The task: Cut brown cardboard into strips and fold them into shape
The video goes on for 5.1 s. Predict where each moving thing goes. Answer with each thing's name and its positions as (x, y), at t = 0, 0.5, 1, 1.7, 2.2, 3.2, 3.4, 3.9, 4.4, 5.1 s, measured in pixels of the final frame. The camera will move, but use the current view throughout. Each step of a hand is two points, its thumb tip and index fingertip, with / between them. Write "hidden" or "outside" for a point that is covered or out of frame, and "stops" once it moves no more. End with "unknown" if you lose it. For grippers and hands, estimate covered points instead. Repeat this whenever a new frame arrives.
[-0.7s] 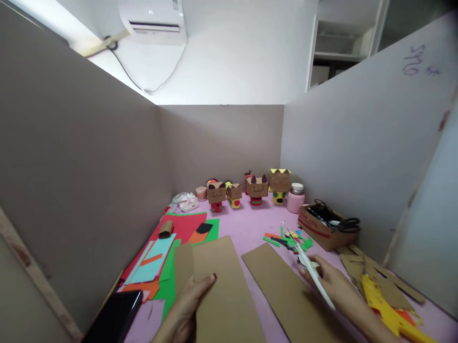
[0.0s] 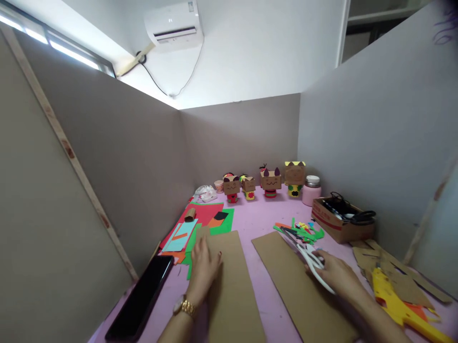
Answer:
white-handled scissors: (305, 253) (305, 253) (298, 264) (264, 246) stops
brown cardboard panel with printed white back: (297, 286) (299, 284) (261, 267) (297, 287) (284, 274) (306, 285) (304, 281) (287, 280) (289, 287) (309, 287)
plain brown cardboard panel: (230, 286) (224, 258) (224, 258) (224, 258) (224, 258) (231, 280) (233, 272) (222, 260) (227, 263) (226, 270)
left hand: (224, 250)/(212, 234) (278, 263)/(273, 261) (248, 248)/(252, 249) (274, 311)/(287, 285) (265, 272)/(270, 260) (220, 245)/(221, 241) (214, 241)/(216, 238) (247, 257)/(243, 241) (268, 274)/(280, 266) (241, 317)/(254, 291)
right hand: (311, 265)/(311, 256) (314, 263)/(309, 255) (308, 273)/(299, 253) (306, 262)/(294, 249) (324, 240)/(307, 231) (297, 254)/(295, 251) (298, 254)/(296, 250) (297, 250)/(291, 246) (298, 250)/(290, 247) (303, 251)/(297, 251)

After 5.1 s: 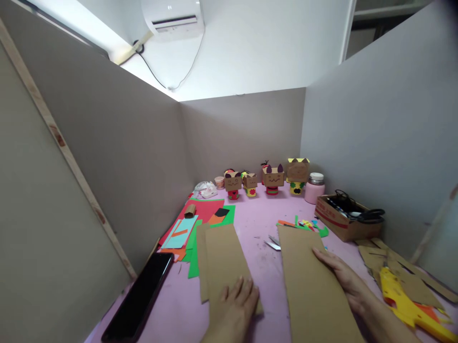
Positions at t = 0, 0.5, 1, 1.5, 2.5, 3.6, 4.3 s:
brown cardboard panel with printed white back: (313, 286) (294, 282) (275, 245) (272, 266) (291, 327) outside outside
left hand: (246, 317)/(258, 290) (281, 279)/(288, 266) (226, 239)/(223, 237) (215, 256)/(210, 251) (208, 315)/(208, 301) outside/(232, 316) (208, 290)/(205, 293)
right hand: (310, 250)/(304, 250) (315, 241)/(306, 237) (322, 241)/(316, 231) (327, 268)/(316, 247) (348, 323)/(341, 289) (354, 324)/(347, 306) (359, 329)/(349, 310)

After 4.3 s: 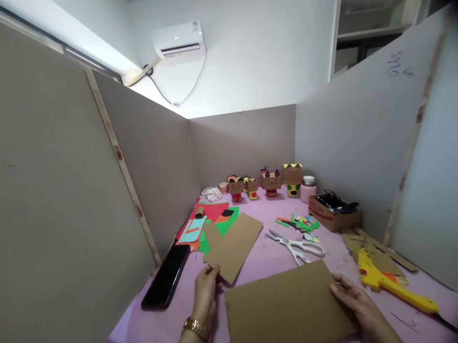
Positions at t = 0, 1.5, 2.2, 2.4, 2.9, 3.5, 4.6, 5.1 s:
brown cardboard panel with printed white back: (288, 305) (277, 290) (275, 284) (273, 281) (277, 285) stops
plain brown cardboard panel: (235, 247) (274, 272) (272, 260) (272, 260) (276, 267) hidden (277, 265) (277, 267)
left hand: (223, 265)/(220, 268) (238, 295)/(233, 274) (246, 285)/(237, 268) (245, 283)/(236, 267) (244, 289)/(236, 271) (245, 290)/(235, 267) (246, 295)/(237, 269) (237, 286)/(235, 268)
right hand: (332, 281)/(329, 274) (328, 294)/(319, 263) (323, 287)/(316, 258) (324, 290)/(320, 260) (324, 294)/(321, 262) (324, 283)/(320, 269) (328, 289)/(320, 269) (328, 282)/(325, 276)

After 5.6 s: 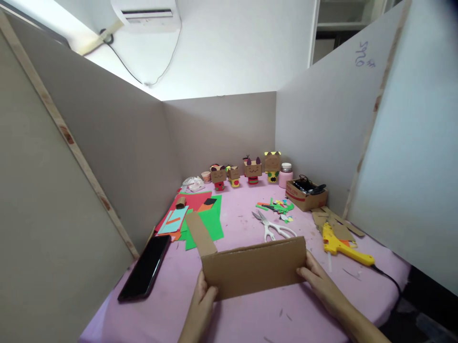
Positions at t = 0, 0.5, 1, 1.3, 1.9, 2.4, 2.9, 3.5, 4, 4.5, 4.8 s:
brown cardboard panel with printed white back: (255, 269) (258, 276) (260, 253) (248, 225) (253, 219) (255, 216) (246, 224) (248, 226) (251, 224) (245, 224) (238, 227)
plain brown cardboard panel: (253, 248) (233, 234) (221, 226) (198, 238) (208, 217) (195, 208) stops
left hand: (217, 286)/(215, 258) (207, 268)/(211, 260) (185, 243)/(183, 240) (220, 231)/(217, 228) (248, 240)/(244, 228) (238, 225)/(236, 215) (229, 225)/(228, 220) (229, 225)/(227, 220) (214, 222)/(209, 217) (213, 222)/(207, 216) (216, 223)/(211, 217)
right hand: (299, 268)/(290, 243) (296, 254)/(295, 245) (296, 226)/(296, 226) (284, 213)/(284, 216) (272, 219)/(269, 223) (273, 217)/(273, 219) (269, 223)/(270, 221) (271, 224)/(270, 223) (271, 222)/(275, 221) (275, 220)/(271, 215) (267, 225)/(262, 223)

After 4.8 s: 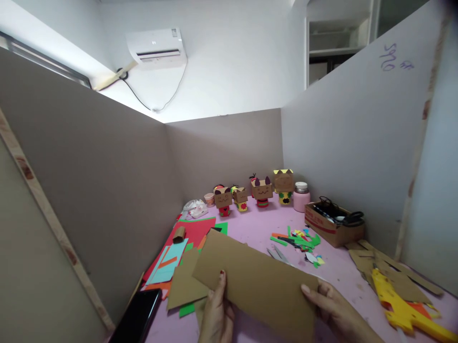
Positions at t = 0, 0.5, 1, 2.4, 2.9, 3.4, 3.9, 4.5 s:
brown cardboard panel with printed white back: (256, 284) (261, 268) (247, 272) (270, 265) (269, 268) (270, 300) (268, 273) (260, 274)
left hand: (225, 273)/(217, 263) (219, 276)/(211, 264) (262, 289)/(254, 286) (220, 274)/(218, 266) (209, 267)/(220, 264) (208, 267)/(204, 261) (249, 281)/(248, 300) (247, 282)/(248, 296)
right hand: (301, 286)/(291, 277) (313, 268)/(305, 261) (303, 268)/(298, 277) (324, 262)/(321, 260) (328, 266)/(322, 263) (317, 272)/(328, 299) (321, 265)/(321, 280) (308, 273)/(310, 288)

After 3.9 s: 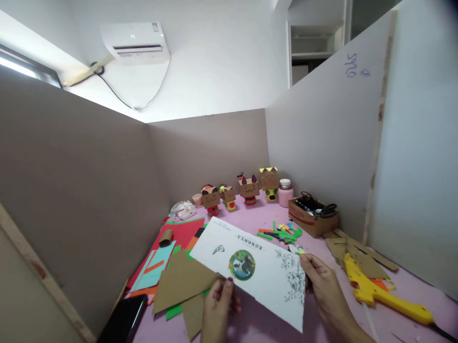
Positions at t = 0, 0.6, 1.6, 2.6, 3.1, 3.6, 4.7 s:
white-handled scissors: (278, 289) (278, 289) (278, 289) (274, 269) (276, 275) (270, 287) (271, 280)
brown cardboard panel with printed white back: (252, 269) (244, 270) (253, 305) (248, 316) (246, 311) (244, 314) (233, 297)
left hand: (233, 278)/(233, 296) (231, 279)/(234, 293) (233, 296)/(232, 283) (217, 278)/(214, 278) (208, 279)/(206, 275) (213, 281)/(207, 279) (212, 280)/(208, 274)
right hand: (298, 256)/(299, 270) (287, 264)/(290, 278) unknown

